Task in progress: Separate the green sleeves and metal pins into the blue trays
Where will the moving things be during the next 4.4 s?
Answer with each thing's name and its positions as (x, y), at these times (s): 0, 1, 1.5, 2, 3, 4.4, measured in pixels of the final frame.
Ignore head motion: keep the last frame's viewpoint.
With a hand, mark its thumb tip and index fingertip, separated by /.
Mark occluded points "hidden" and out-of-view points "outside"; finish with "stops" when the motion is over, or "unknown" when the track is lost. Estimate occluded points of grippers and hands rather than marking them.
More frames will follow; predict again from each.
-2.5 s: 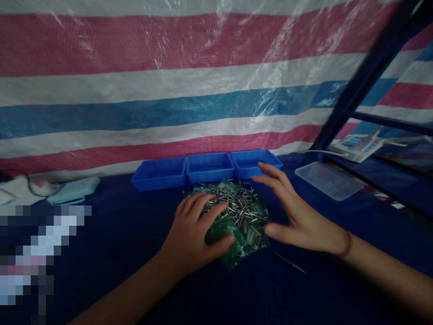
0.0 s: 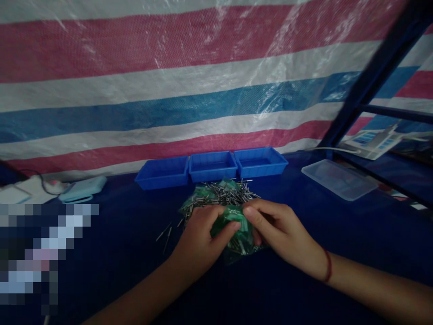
small green bag of sleeves: (231, 221) (225, 212) (167, 158) (174, 173) stops
small green bag of sleeves: hidden hidden hidden (232, 246) (232, 246) (225, 213)
left hand: (235, 222)/(231, 222) (223, 222)/(224, 202) (168, 161)/(158, 150) (159, 148)/(151, 135) (195, 214)/(200, 202) (230, 220)/(228, 209)
right hand: (242, 213)/(242, 226) (246, 238)/(228, 227) (242, 234)/(231, 214) outside (255, 268)/(254, 258) (239, 206)/(239, 210)

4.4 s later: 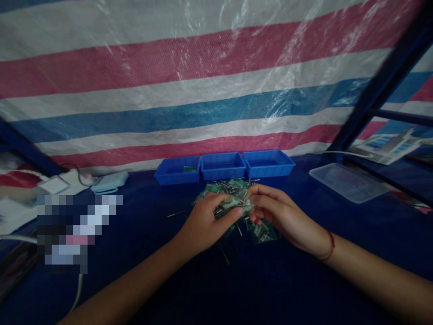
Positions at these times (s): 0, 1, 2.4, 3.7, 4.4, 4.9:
small green bag of sleeves: (235, 204) (231, 212) (180, 169) stops
small green bag of sleeves: hidden hidden hidden (238, 202) (235, 203) (230, 193)
left hand: (240, 210)/(238, 202) (233, 212)/(233, 219) (205, 193)/(202, 200) (227, 195)/(233, 191) (240, 210)/(232, 213) (227, 195)/(218, 200)
right hand: (249, 198)/(249, 201) (240, 223)/(235, 213) (245, 214)/(238, 202) (246, 208)/(244, 208) (244, 212)/(239, 216) (257, 196)/(246, 203)

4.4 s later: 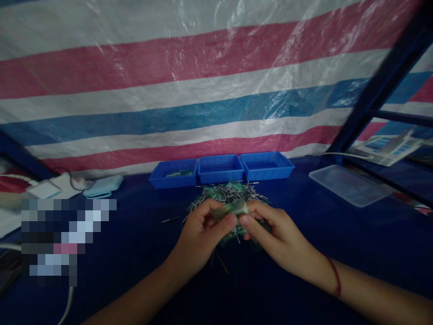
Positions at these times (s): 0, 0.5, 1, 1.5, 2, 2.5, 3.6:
small green bag of sleeves: (231, 211) (226, 200) (175, 173) stops
small green bag of sleeves: hidden (263, 238) (263, 238) (261, 239) (268, 217) (243, 208) (240, 210)
left hand: (237, 218)/(228, 220) (223, 202)/(214, 206) unknown
right hand: (241, 220)/(236, 224) (254, 204)/(243, 210) (258, 190)/(254, 206) (269, 262)/(265, 240) (260, 221)/(266, 230) (249, 201)/(247, 213) (242, 220)/(242, 222)

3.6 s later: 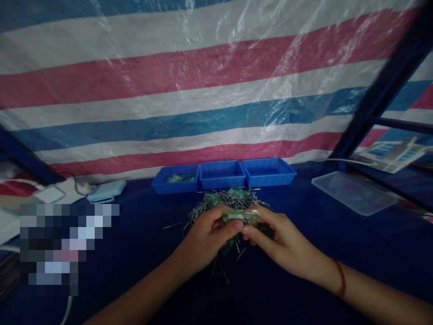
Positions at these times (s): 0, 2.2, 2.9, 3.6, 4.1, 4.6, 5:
small green bag of sleeves: (242, 218) (175, 179) (175, 179) hidden hidden hidden hidden
small green bag of sleeves: (212, 199) (212, 199) (209, 197) (241, 206) (241, 220) (238, 216) (240, 213)
left hand: (242, 221)/(240, 222) (207, 192)/(209, 199) (207, 201)/(208, 199) (243, 219)/(245, 203) (234, 220)/(240, 213) (243, 212)/(243, 215) (245, 217)/(242, 225)
right hand: (244, 227)/(243, 229) (247, 218)/(240, 222) (247, 219)/(239, 221) (245, 217)/(250, 226) (252, 222)/(246, 221) (256, 219)/(247, 209) (243, 225)/(247, 233)

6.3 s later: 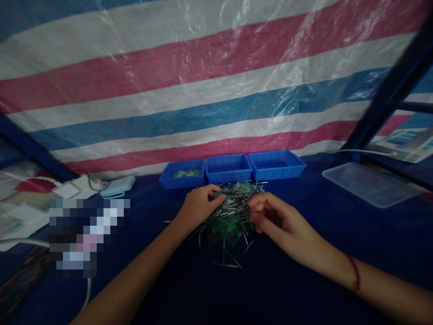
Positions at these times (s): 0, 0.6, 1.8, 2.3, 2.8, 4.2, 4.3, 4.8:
small green bag of sleeves: (221, 195) (240, 195) (253, 213) (251, 205) (181, 154) (188, 171) (188, 171) hidden
small green bag of sleeves: hidden hidden hidden hidden hidden (225, 197) (229, 191) (249, 202)
left hand: (225, 196)/(224, 193) (230, 188)/(232, 184) (251, 200)/(260, 210) (257, 209)/(261, 211) (186, 155)/(178, 147) (222, 197)/(227, 188) (222, 193)/(226, 173) (247, 209)/(246, 214)
right hand: (252, 215)/(249, 211) (251, 210)/(251, 202) (270, 216)/(257, 218) (251, 220)/(262, 226) (259, 201)/(258, 194) (257, 210)/(254, 202) (253, 212)/(252, 203) (249, 212)/(256, 219)

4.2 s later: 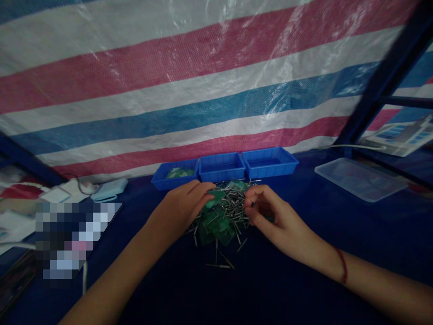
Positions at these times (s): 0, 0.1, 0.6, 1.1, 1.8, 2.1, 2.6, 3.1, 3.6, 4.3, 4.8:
small green bag of sleeves: (215, 198) (219, 192) (238, 202) (242, 214) (238, 205) (184, 158) (182, 165) (180, 173) stops
small green bag of sleeves: hidden hidden hidden hidden hidden (217, 221) (217, 221) (224, 228) (223, 211) (234, 213) (236, 243)
left hand: (213, 197)/(218, 188) (213, 193)/(217, 173) (238, 210)/(239, 214) (221, 186)/(239, 200) (245, 208)/(250, 209) (185, 153)/(178, 144) (194, 164)/(195, 164) (225, 240)/(223, 222) (216, 208)/(222, 205) (235, 211)/(235, 216) (216, 195)/(243, 227)
right hand: (248, 210)/(246, 202) (245, 212)/(243, 203) (240, 212)/(248, 219) (257, 216)/(243, 213) (247, 213)/(265, 226) (249, 200)/(244, 199) (251, 196)/(250, 201) (248, 206)/(245, 210) (244, 211)/(242, 217) (237, 220)/(250, 231) (255, 236)/(249, 253)

